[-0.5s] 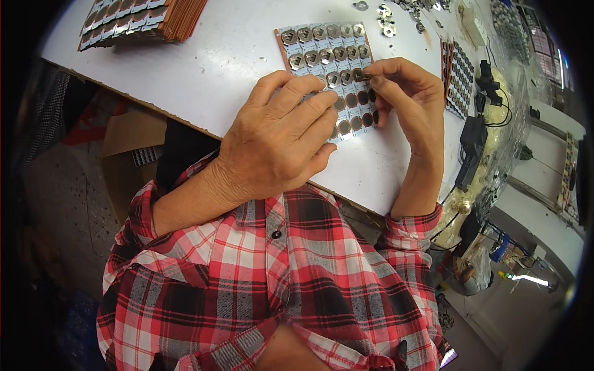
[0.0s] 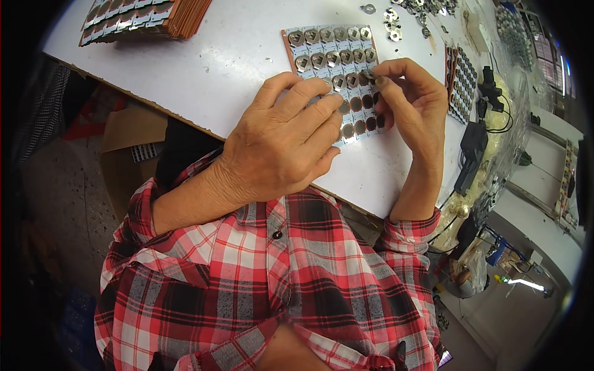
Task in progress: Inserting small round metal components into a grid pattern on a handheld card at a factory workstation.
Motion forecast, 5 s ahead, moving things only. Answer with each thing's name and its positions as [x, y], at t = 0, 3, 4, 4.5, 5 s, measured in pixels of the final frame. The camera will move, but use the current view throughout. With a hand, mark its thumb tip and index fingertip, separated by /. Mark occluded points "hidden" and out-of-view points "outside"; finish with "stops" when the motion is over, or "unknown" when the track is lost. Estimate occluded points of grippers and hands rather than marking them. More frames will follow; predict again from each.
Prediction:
small round metal disc: [370, 74] [366, 82] [426, 73] [402, 114] [409, 95]
right hand: [379, 77]/[372, 71] [369, 83]/[371, 77] [430, 74]/[425, 66] [434, 85]/[429, 79] [405, 99]/[406, 96]

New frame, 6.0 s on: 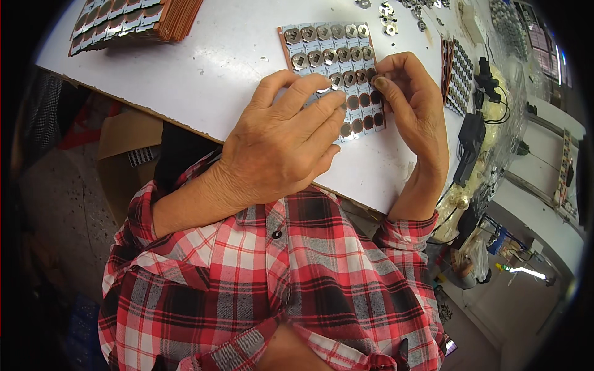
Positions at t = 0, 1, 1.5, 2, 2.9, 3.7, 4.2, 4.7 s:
small round metal disc: [373, 76] [369, 62] stops
small round metal disc: hidden hidden [406, 65] [337, 104] [321, 103] [317, 109] [313, 101] [313, 101]
small round metal disc: hidden hidden hidden hidden hidden hidden [387, 52] [387, 71]
left hand: [326, 142]/[333, 114] [326, 142]/[340, 109] [324, 135]/[339, 100] [322, 105]/[336, 86] [315, 127]/[314, 58] [297, 127]/[312, 69] [300, 112]/[302, 70] [296, 105]/[301, 64]
right hand: [379, 77]/[378, 69] [397, 71]/[398, 61] [407, 75]/[409, 64] [347, 104]/[338, 97] [331, 107]/[332, 92] [330, 105]/[327, 98] [400, 48]/[399, 43] [396, 69]/[386, 55]

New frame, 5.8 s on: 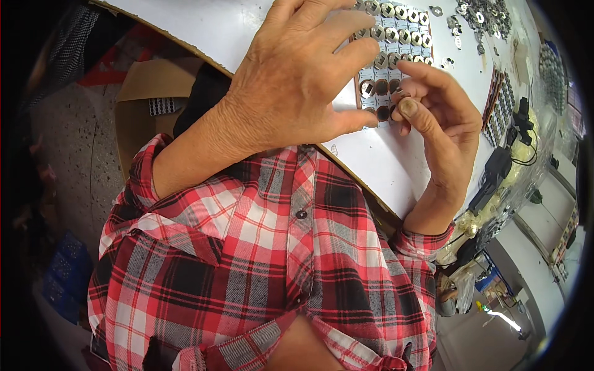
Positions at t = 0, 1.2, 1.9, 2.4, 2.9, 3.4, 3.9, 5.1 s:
small round metal disc: [398, 96] [382, 88] [383, 83] stops
small round metal disc: hidden hidden [448, 65] [412, 92] [398, 87] [398, 83] [396, 78] [396, 78]
left hand: [368, 110]/[374, 40] [365, 65]/[378, 22] [344, 103]/[368, 45] [361, 92]/[381, 41] [365, 94]/[372, 36] [360, 84]/[384, 33] [347, 108]/[365, 47] [350, 107]/[382, 56]
right hand: [404, 99]/[399, 84] [390, 92]/[401, 69] [445, 71]/[447, 57] [417, 90]/[413, 79] [406, 86]/[401, 78] [400, 85]/[406, 68] [443, 59]/[444, 48] [404, 83]/[407, 70]

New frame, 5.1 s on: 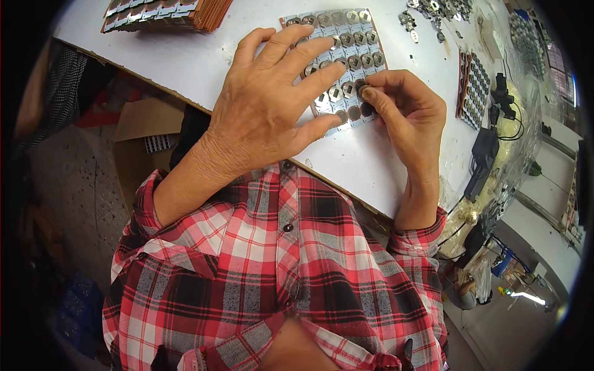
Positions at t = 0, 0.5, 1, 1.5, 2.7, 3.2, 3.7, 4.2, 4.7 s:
small round metal disc: hidden hidden [413, 36] [396, 73] [382, 82] [374, 81] [370, 82] [364, 72] [364, 72]
small round metal disc: hidden hidden hidden hidden hidden hidden hidden [409, 25] [411, 63]
right hand: [367, 89]/[368, 75] [367, 91]/[364, 80] [421, 53]/[417, 38] [405, 67]/[395, 67] [384, 87]/[378, 75] [378, 82]/[377, 72] [377, 86]/[374, 75] [412, 42]/[413, 26] [416, 62]/[410, 47]

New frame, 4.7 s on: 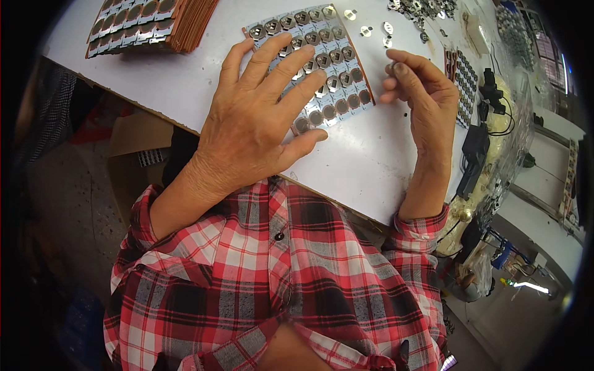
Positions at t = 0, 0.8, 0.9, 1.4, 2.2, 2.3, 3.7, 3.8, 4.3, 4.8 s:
small round metal disc: [391, 69] [354, 77] [354, 77] [355, 64] stops
small round metal disc: hidden hidden hidden hidden [336, 99] [335, 100] [313, 119] [317, 114] stops
small round metal disc: hidden hidden hidden hidden hidden hidden [380, 28] [380, 28] [380, 28] [359, 34]
left hand: [308, 131]/[321, 77] [309, 131]/[327, 76] [310, 131]/[330, 78] [313, 131]/[335, 81] [302, 83]/[316, 48] [299, 76]/[313, 42] [304, 68]/[317, 44] [307, 83]/[319, 49] [291, 92]/[314, 61] [294, 75]/[308, 46]
right hand: [399, 65]/[393, 50] [361, 75]/[360, 68] [362, 77]/[360, 69] [369, 54]/[368, 37] [351, 91]/[345, 78] [349, 91]/[343, 80] [328, 120]/[322, 112] [330, 117]/[326, 110] [378, 51]/[372, 38] [372, 29]/[364, 21]

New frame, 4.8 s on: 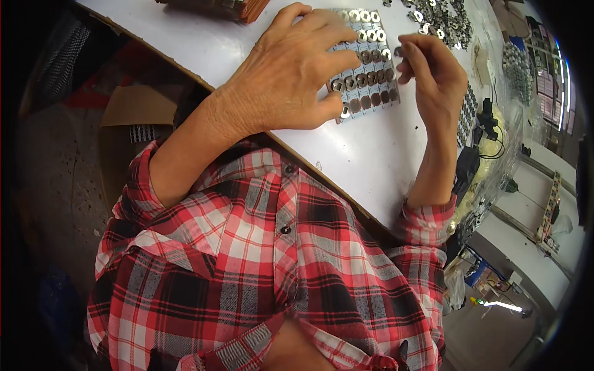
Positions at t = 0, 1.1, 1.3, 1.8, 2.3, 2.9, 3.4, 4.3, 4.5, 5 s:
small round metal disc: [399, 52] [358, 105] stops
small round metal disc: hidden hidden hidden hidden [417, 66] [373, 104] [370, 106] stops
small round metal disc: hidden hidden hidden hidden hidden hidden hidden [417, 46] [421, 62] [377, 101]
left hand: [334, 73]/[356, 50] [342, 76]/[357, 49] [343, 86]/[358, 57] [349, 77]/[369, 56] [339, 72]/[361, 51] [347, 81]/[363, 52] [346, 72]/[361, 52] [333, 85]/[351, 62] [332, 84]/[357, 61] [349, 72]/[364, 52]
right hand: [405, 49]/[398, 41] [361, 110]/[363, 100] [360, 112]/[361, 103] [392, 92]/[393, 81] [421, 67]/[414, 67] [377, 107]/[376, 99] [374, 106]/[370, 95] [422, 52]/[423, 47] [424, 67]/[423, 66] [384, 101]/[379, 95]

